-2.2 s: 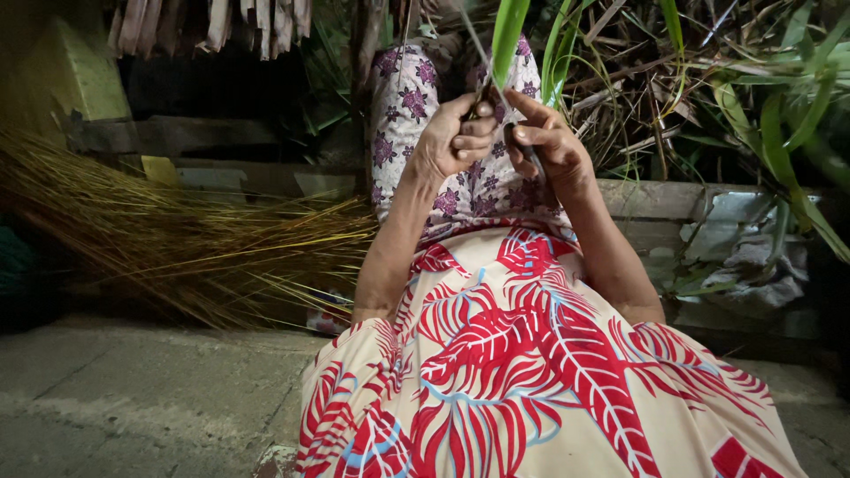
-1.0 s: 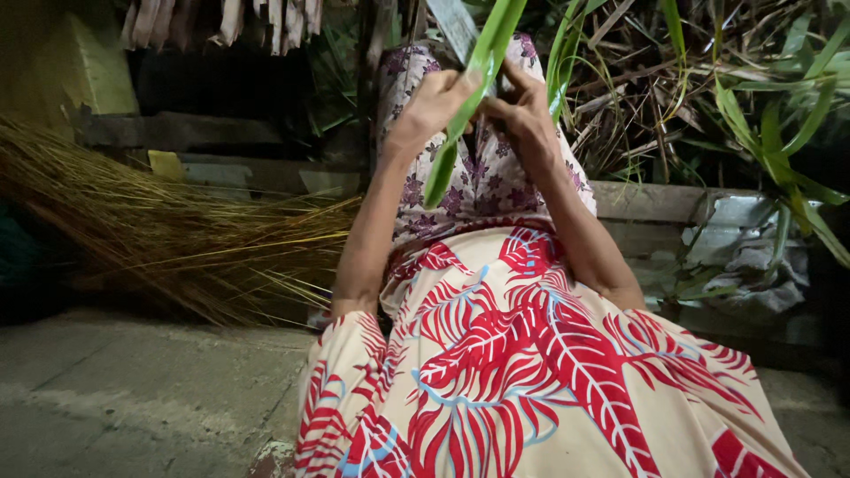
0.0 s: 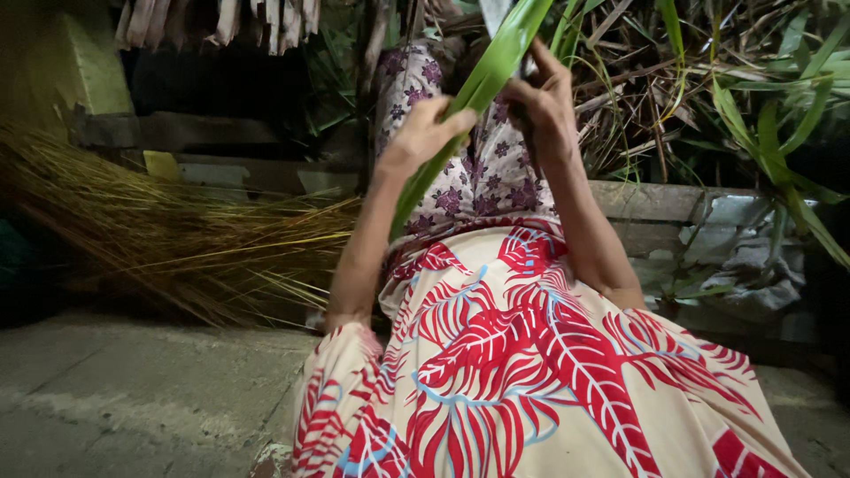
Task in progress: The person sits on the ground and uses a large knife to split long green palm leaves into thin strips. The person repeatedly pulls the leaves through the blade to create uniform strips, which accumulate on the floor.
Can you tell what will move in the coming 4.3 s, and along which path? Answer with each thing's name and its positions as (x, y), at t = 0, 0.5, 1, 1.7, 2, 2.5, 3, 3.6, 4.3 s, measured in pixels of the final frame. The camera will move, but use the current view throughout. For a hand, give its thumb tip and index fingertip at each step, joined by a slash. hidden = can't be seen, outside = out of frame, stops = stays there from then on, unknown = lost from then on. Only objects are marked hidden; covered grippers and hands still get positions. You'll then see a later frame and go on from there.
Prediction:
large steel knife: (502, 29) (599, 49) (626, 67) (490, 102) (483, 112) (494, 114) (533, 77) (561, 61) (567, 59)
green palm leaf with yellow midrib: (489, 73) (452, 80) (484, 78) (517, 76) (518, 72) (521, 72) (509, 91) (488, 123) (474, 125)
left hand: (468, 120)/(469, 120) (373, 143)/(384, 151) unknown
right hand: (503, 83)/(508, 34) (597, 49)/(611, 10) (610, 89)/(636, 50) (510, 164)/(518, 112) (502, 175)/(499, 116) (507, 162)/(499, 108) (533, 108)/(524, 54) (553, 67)/(560, 20) (556, 65)/(570, 11)

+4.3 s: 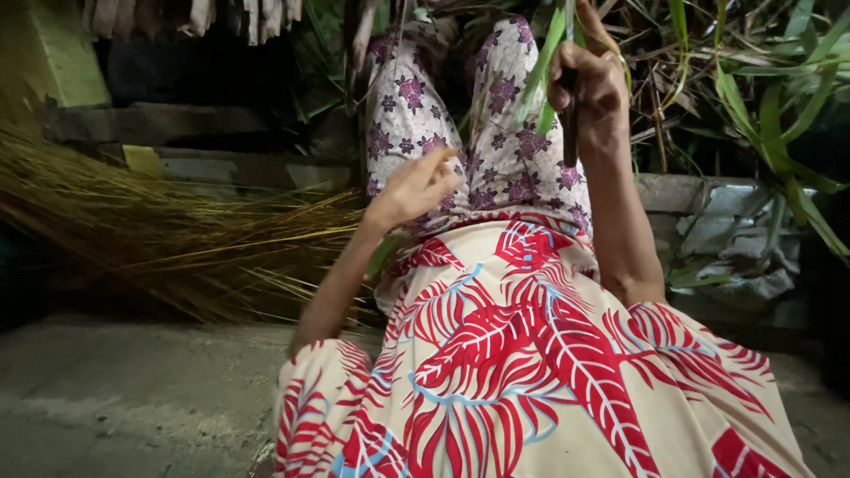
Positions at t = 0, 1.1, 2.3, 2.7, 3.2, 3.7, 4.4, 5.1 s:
large steel knife: (570, 46) (604, 46) (608, 39) (481, 105) (530, 95) (515, 88) (577, 47) (556, 71)
green palm leaf with yellow midrib: (471, 117) (399, 164) (471, 128) (503, 99) (484, 121) (459, 133) (437, 152) (467, 138)
left hand: (463, 177)/(460, 155) (382, 193)/(395, 206) (446, 160)/(453, 172) (475, 133)/(472, 140) (463, 146)/(464, 147) (436, 170)/(435, 171) (391, 214)/(393, 208) (456, 154)/(466, 162)
right hand: (559, 54)/outside (601, 22)/(612, 4) (591, 54)/(591, 2) (499, 166)/(502, 109) (531, 125)/(517, 74) (518, 114)/(508, 63) (566, 35)/(564, 4) (551, 80)/(550, 19)

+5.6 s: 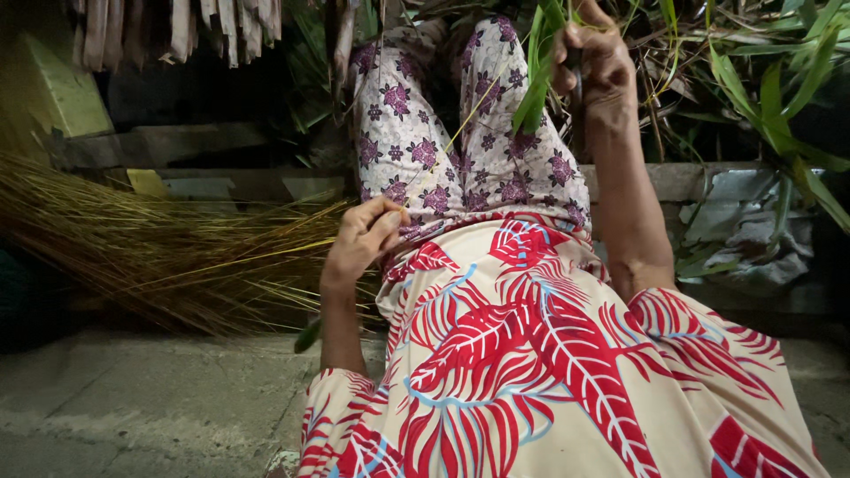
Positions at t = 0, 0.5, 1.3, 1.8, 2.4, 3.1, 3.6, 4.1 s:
large steel knife: (574, 33) (615, 37) (503, 76) (511, 70) (510, 73) (609, 44) (485, 102) (587, 71)
green palm leaf with yellow midrib: (425, 166) (356, 160) (317, 107) (371, 127) (461, 90) (452, 116) (459, 111) (456, 146)
left hand: (399, 217)/(408, 223) (351, 195)/(361, 197) (310, 118)/(306, 104) (378, 148)/(376, 137) (473, 94)/(478, 91) (446, 120)/(450, 131) (473, 116)/(478, 110) (460, 144)/(464, 152)
right hand: (560, 32)/outside (609, 17)/outside (501, 101)/(489, 43) (502, 83)/(494, 24) (549, 131)/(506, 98) (604, 49)/(620, 12) (502, 155)/(484, 98) (586, 67)/(579, 2)

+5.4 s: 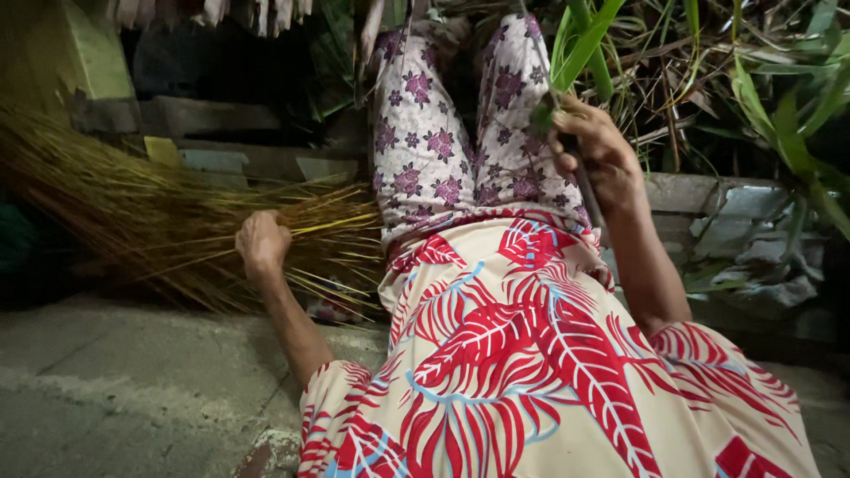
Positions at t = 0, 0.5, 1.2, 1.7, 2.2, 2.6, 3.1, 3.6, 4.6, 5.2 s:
large steel knife: (558, 113) (685, 117) (607, 105) (545, 91) (508, 79) (523, 73) (541, 60) (545, 59) (540, 52) (529, 37)
left hand: (279, 231)/(287, 228) (313, 179)/(306, 171) outside outside (460, 43)/(473, 51) (499, 54)/(506, 67) (520, 37)/(533, 47) (525, 41)/(522, 60) (514, 28)/(507, 55) (514, 37)/(512, 67)
right hand: (559, 121)/(542, 99) (682, 108)/(669, 86) (592, 152)/(606, 113) (546, 152)/(560, 112) (523, 138)/(509, 72) (524, 112)/(498, 45) (540, 105)/(521, 34) (551, 111)/(530, 29) (541, 95)/(521, 39) (544, 102)/(529, 64)

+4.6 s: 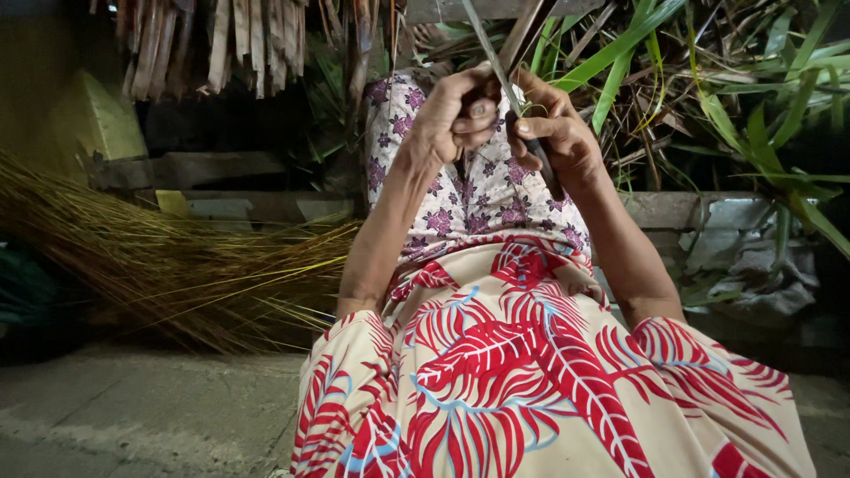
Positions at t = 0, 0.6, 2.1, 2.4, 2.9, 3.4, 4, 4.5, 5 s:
large steel knife: (509, 90) (496, 80) (504, 15) (499, 9) (533, 9) (523, 16) (516, 25) (534, 25) (618, 35)
dry brown palm leaf: (521, 33) (526, 35) (479, 34) (446, 67) (438, 89) (445, 77) (452, 79) (424, 112) (336, 110)
left hand: (486, 70)/(483, 94) (488, 77)/(488, 104) (458, 84)/(455, 88) (416, 140)/(410, 135) (380, 185)/(380, 192) (432, 145)/(390, 102) (432, 104)/(431, 108) (373, 187)/(372, 185) (328, 146)/(329, 148)
right hand: (513, 128)/(492, 80) (515, 135)/(499, 102) (498, 46)/(488, 9) (492, 37)/(500, 15) (526, 14)/(531, 14) (509, 27)/(519, 14) (511, 56)/(506, 14) (526, 43)/(545, 9) (613, 29)/(618, 3)

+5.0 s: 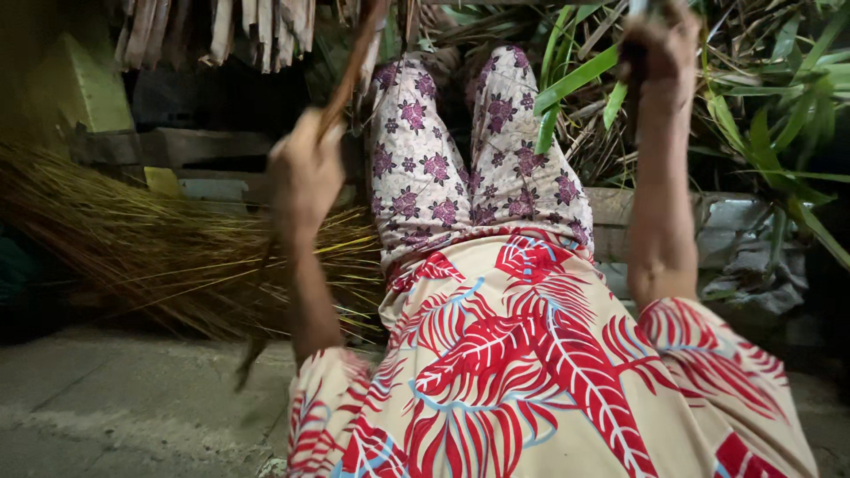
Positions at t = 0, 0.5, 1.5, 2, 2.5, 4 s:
large steel knife: (636, 27) (654, 81) (650, 111) (647, 120) (665, 124) (526, 115)
dry brown palm leaf: (343, 90) (522, 85) (502, 68) (446, 108) (512, 122) (499, 94)
left hand: (333, 128)/(333, 130) (562, 12)/outside (480, 89)/(482, 91) (394, 207)/(403, 204) (480, 166)/(468, 158) (480, 153)/(484, 163)
right hand: (632, 20)/outside (635, 104)/(649, 61) (631, 147)/(650, 107) (628, 156)/(646, 117) (637, 166)/(664, 124) (528, 159)/(523, 99)

